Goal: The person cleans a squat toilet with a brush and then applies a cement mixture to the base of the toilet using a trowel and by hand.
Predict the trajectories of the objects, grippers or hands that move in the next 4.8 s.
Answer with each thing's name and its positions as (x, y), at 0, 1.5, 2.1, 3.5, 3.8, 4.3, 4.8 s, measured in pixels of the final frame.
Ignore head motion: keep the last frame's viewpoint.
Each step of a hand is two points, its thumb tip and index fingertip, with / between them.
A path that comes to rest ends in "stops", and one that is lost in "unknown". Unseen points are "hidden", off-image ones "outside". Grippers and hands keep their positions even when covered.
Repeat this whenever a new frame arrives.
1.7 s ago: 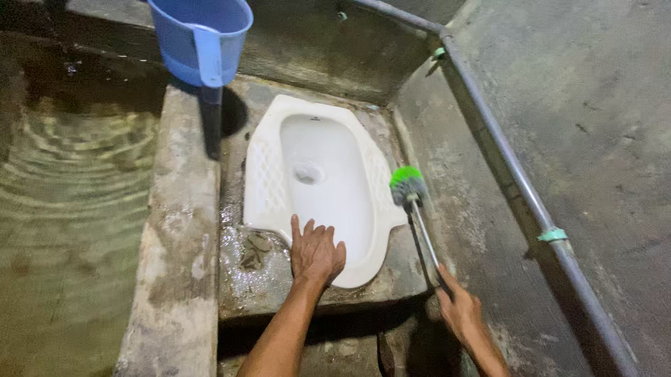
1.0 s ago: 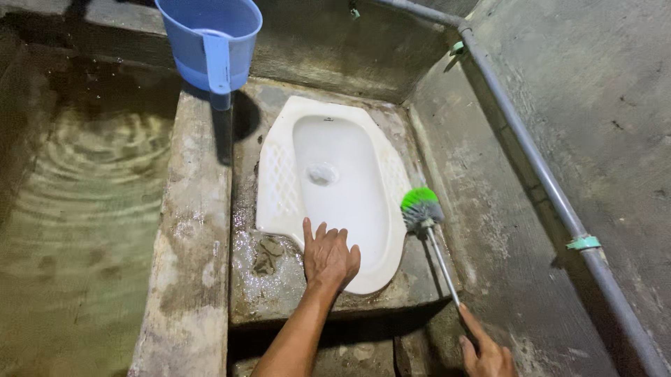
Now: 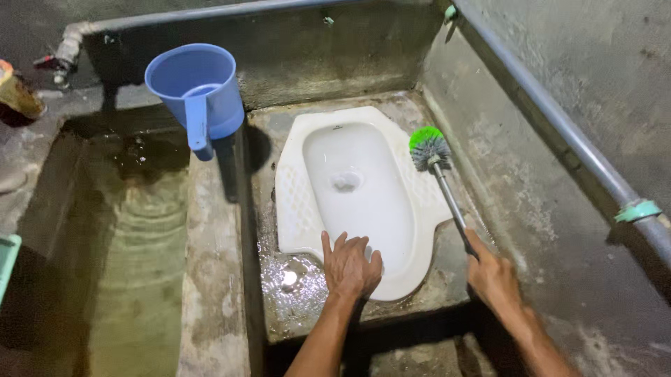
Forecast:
green and grey toilet brush: (442, 182) (447, 225) (442, 216) (457, 209) (466, 231) (444, 202) (437, 199)
right hand: (476, 264)/(477, 233) (480, 325)/(479, 290) (479, 306)/(474, 270) (494, 309)/(491, 274) (512, 344)/(508, 307) (485, 296)/(479, 259) (461, 274)/(461, 244)

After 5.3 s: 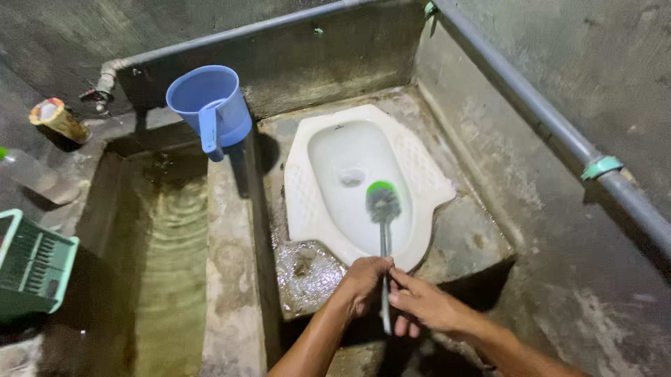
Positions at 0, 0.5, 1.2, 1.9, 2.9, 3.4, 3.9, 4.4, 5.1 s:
green and grey toilet brush: (385, 235) (384, 250) (403, 207) (405, 198) (393, 152) (392, 153) (389, 145) (392, 155) (393, 168)
left hand: (389, 257)/(399, 270) (363, 317)/(354, 297) (385, 279)/(374, 248) (387, 257)/(379, 236) (385, 194)/(375, 185) (385, 194)/(377, 185) (382, 185)/(374, 178) (386, 198)/(377, 188) (384, 218)/(375, 204)
right hand: (394, 294)/(390, 270) (455, 230)/(462, 210) (450, 229)/(458, 215) (451, 228)/(459, 217) (455, 227)/(461, 216) (455, 225)/(461, 214) (453, 226)/(460, 216) stops

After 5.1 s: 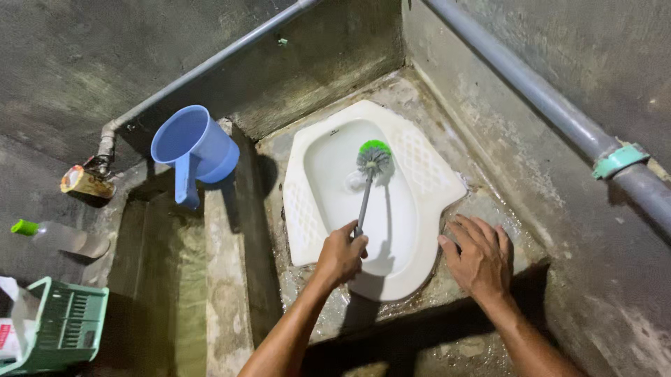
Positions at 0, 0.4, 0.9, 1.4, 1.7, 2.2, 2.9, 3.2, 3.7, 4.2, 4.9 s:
green and grey toilet brush: (368, 185) (373, 230) (372, 244) (368, 204) (365, 225) (365, 262) (362, 271) (371, 217) (369, 237) (367, 266) (365, 242)
left hand: (364, 243)/(357, 226) (336, 303)/(337, 281) (327, 316)/(332, 289) (354, 259)/(351, 243) (336, 283)/(337, 265) (318, 334)/(320, 308) (313, 350)/(322, 312) (354, 280)/(352, 253) (347, 296)/(348, 266) (302, 349)/(310, 318) (325, 312)/(333, 289)

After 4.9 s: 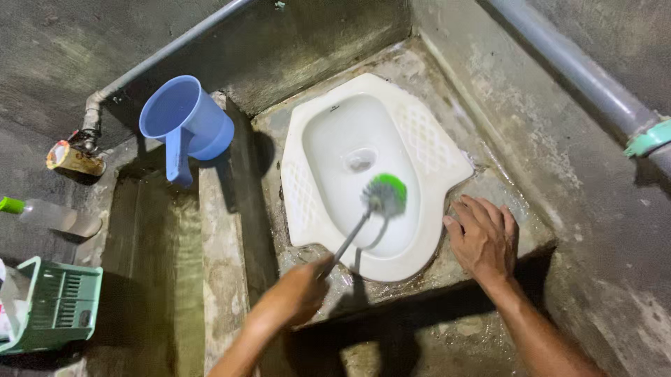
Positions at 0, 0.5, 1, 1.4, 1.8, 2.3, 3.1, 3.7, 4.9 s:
green and grey toilet brush: (366, 217) (362, 245) (357, 198) (355, 191) (364, 240) (353, 199) (361, 241) stops
left hand: (325, 286)/(333, 264) (308, 317)/(318, 288) (333, 261)/(341, 241) (330, 249)/(334, 231) (310, 314)/(326, 282) (327, 258)/(336, 246) (307, 306)/(329, 281) (303, 306)/(317, 298) (287, 302)/(303, 278)

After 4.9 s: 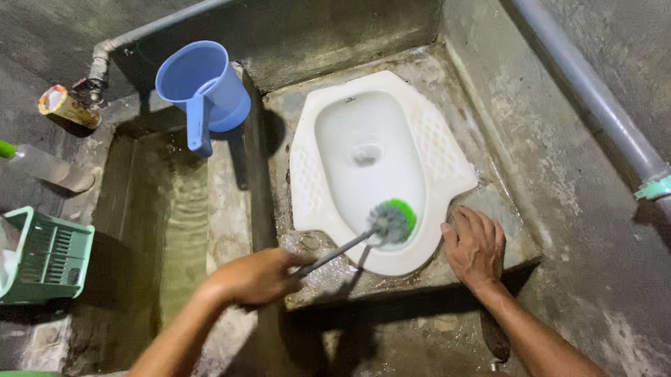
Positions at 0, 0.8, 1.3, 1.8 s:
green and grey toilet brush: (366, 236) (378, 206) (361, 228) (366, 216)
left hand: (290, 285)/(306, 264) (348, 259)/(351, 232) (296, 277)/(311, 257) (308, 272)/(323, 261)

